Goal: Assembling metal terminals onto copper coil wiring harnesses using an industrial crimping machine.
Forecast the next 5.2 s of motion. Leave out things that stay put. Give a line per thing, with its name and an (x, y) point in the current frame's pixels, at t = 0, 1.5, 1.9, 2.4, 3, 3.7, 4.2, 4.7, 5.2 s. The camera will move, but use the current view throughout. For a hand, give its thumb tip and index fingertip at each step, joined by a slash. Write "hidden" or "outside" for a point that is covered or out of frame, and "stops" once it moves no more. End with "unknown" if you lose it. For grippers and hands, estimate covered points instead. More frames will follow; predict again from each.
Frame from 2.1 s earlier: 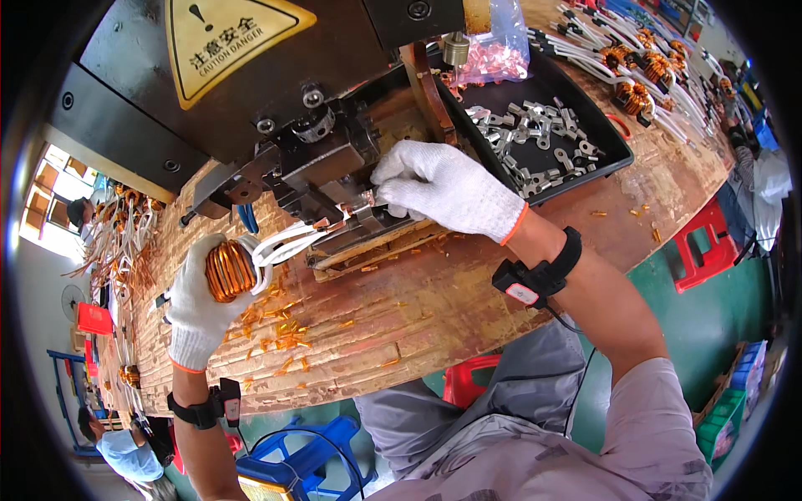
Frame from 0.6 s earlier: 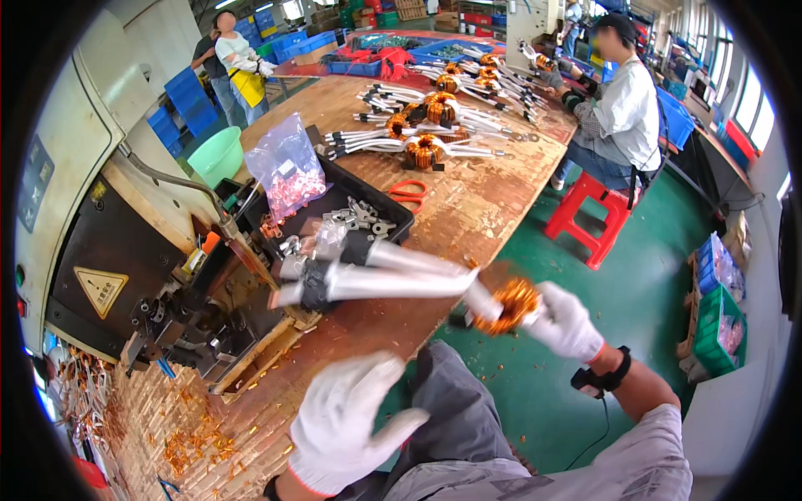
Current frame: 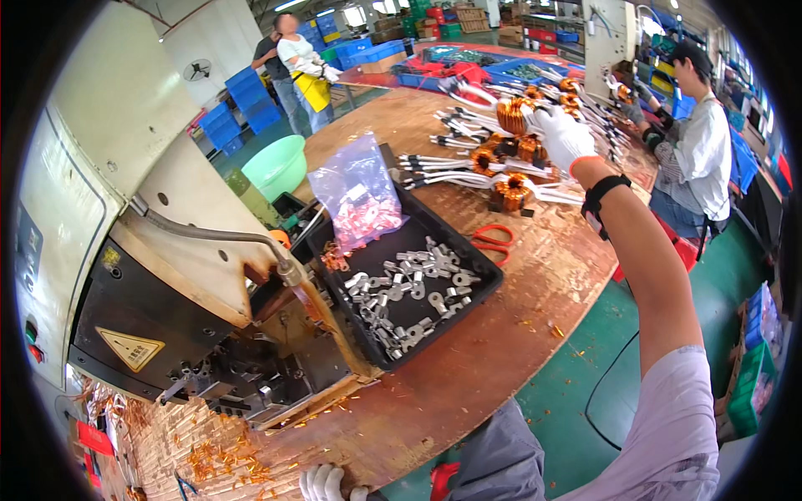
copper coil with white leads: (514, 116) (542, 170) (549, 177) (550, 163) (553, 158) (557, 151) stops
copper coil with white leads: (511, 192) (511, 192) (501, 194) (504, 174) (517, 159) (527, 161) stops
copper coil with white leads: (485, 160) (485, 160) (483, 156) (485, 140) (498, 130) stops
left hand: (361, 487)/(338, 471) (359, 485)/(338, 469) (359, 484)/(339, 468) (356, 485)/(337, 470) (357, 483)/(338, 468) (285, 490)/(259, 476) (263, 489)/(242, 480) (265, 487)/(248, 480) (266, 487)/(250, 479)
right hand: (550, 132)/(542, 119) (516, 179)/(515, 151) (494, 208)/(489, 181) (496, 177)/(496, 154) (522, 169)/(529, 155) (548, 261)/(556, 249) (553, 256)/(558, 251) (556, 254)/(559, 252) unknown

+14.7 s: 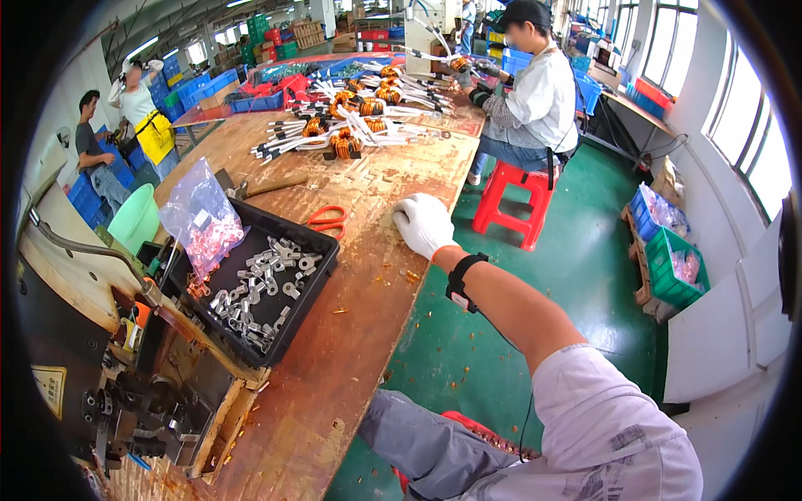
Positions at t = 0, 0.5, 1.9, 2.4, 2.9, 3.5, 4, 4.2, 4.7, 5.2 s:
right hand: (398, 214)/(399, 212) (398, 214)/(399, 212) (397, 215)/(399, 214) (397, 215)/(399, 213) (406, 217)/(415, 220) (398, 215)/(403, 215) stops

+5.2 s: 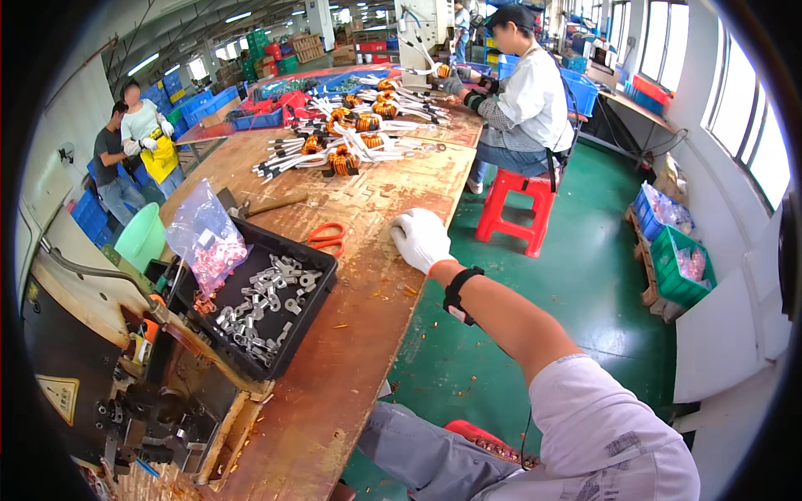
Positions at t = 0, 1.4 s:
right hand: (395, 228)/(399, 228) (399, 214)/(401, 208)

